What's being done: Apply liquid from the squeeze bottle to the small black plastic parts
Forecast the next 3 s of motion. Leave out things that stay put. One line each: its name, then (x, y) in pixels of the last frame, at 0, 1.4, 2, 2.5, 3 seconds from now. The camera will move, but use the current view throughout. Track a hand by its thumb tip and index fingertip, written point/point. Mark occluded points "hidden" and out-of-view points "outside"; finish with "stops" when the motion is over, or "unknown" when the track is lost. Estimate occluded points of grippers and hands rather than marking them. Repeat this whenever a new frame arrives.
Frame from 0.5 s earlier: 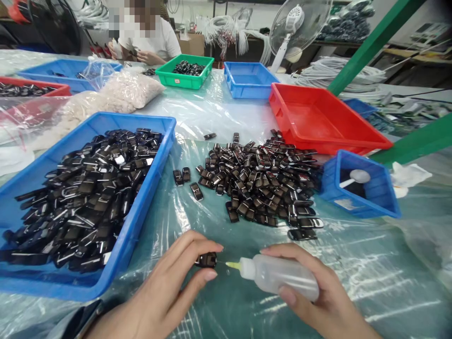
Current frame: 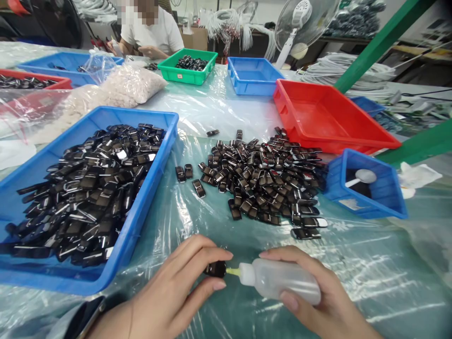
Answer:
right hand: (272, 283)/(265, 259) (273, 288)/(264, 262) (280, 288)/(270, 260) stops

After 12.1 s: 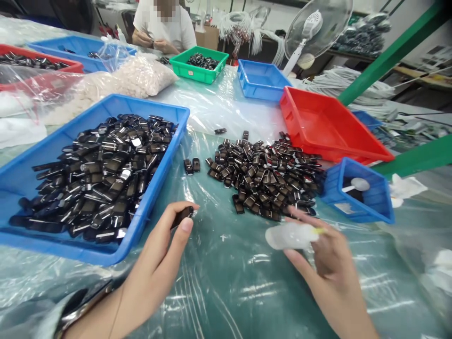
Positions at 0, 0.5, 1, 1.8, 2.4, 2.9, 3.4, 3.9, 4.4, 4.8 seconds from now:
small black plastic part: (184, 216) (199, 232) (218, 259) hidden hidden hidden hidden hidden hidden hidden
small black plastic part: (188, 167) (188, 167) (188, 167) (188, 167) hidden hidden (209, 196) (207, 198) (205, 201) (205, 208)
small black plastic part: (196, 165) (196, 165) (196, 165) (196, 165) hidden hidden (215, 198) stops
left hand: (190, 216)/(196, 207) (205, 236)/(213, 227) (217, 264)/(236, 251) (169, 178)/(156, 151) (210, 178)/(207, 161) unknown
right hand: (294, 246)/(302, 223) (230, 244)/(218, 235) (230, 260)/(233, 263) (309, 295)/(407, 311) (426, 269)/outside (436, 234)/(436, 221) (438, 242)/(438, 237) outside/(444, 244) outside outside

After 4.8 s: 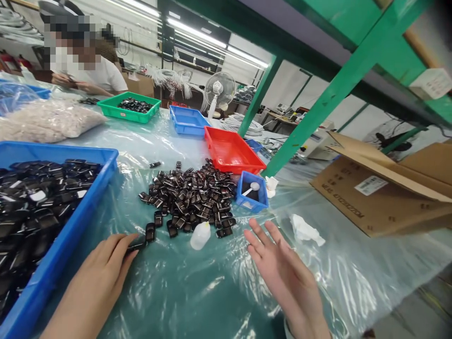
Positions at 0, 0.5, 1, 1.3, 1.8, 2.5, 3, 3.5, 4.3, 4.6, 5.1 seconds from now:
translucent squeeze bottle with yellow nozzle: (201, 235) (194, 233) (197, 266) (202, 268) (208, 275) (209, 280) (210, 281) (210, 281) (210, 278) (212, 281) (212, 257)
small black plastic part: (136, 245) (143, 282) (133, 291) (144, 284) (148, 281) (152, 293) (153, 297) (156, 300) (158, 296) (158, 297) (144, 274)
left hand: (140, 254)/(138, 240) (153, 273)/(154, 281) (150, 276)/(134, 294) (152, 276)/(154, 284) (148, 284)/(159, 271) (158, 298)/(165, 277) (160, 300)/(163, 283) (162, 305)/(171, 284) (159, 302)/(171, 280) (157, 304)/(171, 280) (143, 281)/(156, 259)
right hand: (279, 235)/(265, 222) (193, 243)/(199, 225) (192, 273)/(185, 254) (197, 282)/(196, 257) (199, 289)/(199, 264) (201, 302)/(200, 267) (202, 306)/(200, 269) (203, 310)/(200, 269) (205, 308)/(200, 267) (206, 309)/(201, 269) (208, 266)/(203, 245)

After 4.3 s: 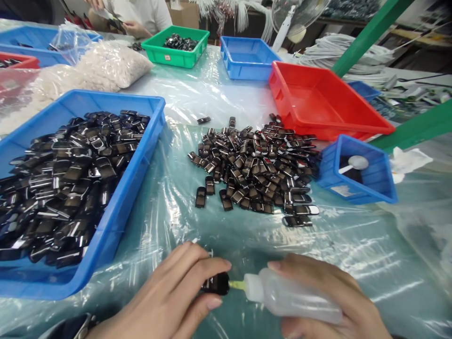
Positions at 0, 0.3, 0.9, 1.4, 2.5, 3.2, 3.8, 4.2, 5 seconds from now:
translucent squeeze bottle with yellow nozzle: (294, 296) (294, 295) (299, 266) (282, 233) (282, 233) (282, 233) (287, 231) (300, 245) (292, 286)
small black plastic part: (215, 283) (215, 283) (198, 251) (194, 248) (199, 298) hidden hidden hidden hidden
small black plastic part: (201, 197) (201, 197) (201, 197) (201, 197) (201, 197) (201, 197) (206, 214) (200, 238) (200, 253)
left hand: (218, 295)/(232, 271) (216, 294)/(231, 270) (198, 261)/(213, 240) (188, 236)/(212, 250) (204, 267)/(213, 320) (104, 216)/(91, 167) (194, 221)/(214, 205) (204, 239)/(211, 243) (200, 258)/(218, 253)
right hand: (280, 324)/(272, 268) (277, 319)/(272, 268) (285, 270)/(277, 239) (293, 261)/(314, 252) (208, 293)/(212, 300) unknown

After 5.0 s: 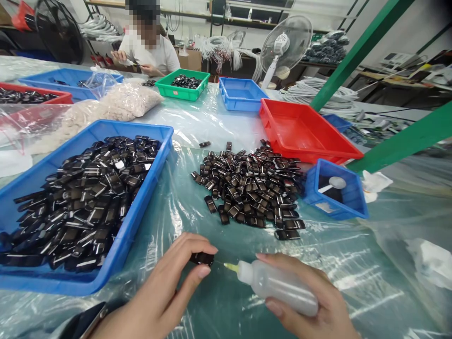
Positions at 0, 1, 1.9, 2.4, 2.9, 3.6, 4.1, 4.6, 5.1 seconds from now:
translucent squeeze bottle with yellow nozzle: (279, 287) (276, 293) (273, 291) (272, 290) (279, 289) (280, 290) (272, 245) (266, 239) (266, 239)
small black plastic part: (202, 258) (207, 281) (203, 274) (207, 272) (213, 274) (212, 276) (174, 228) (178, 231) (183, 239)
left hand: (202, 262)/(217, 256) (212, 291)/(225, 279) (216, 284)/(222, 261) (212, 278)/(223, 263) (206, 276)/(223, 258) (208, 280)/(224, 266) (174, 229)/(181, 220) (176, 232)/(185, 228) (181, 243)/(189, 232)
right hand: (263, 290)/(261, 260) (267, 312)/(257, 268) unknown

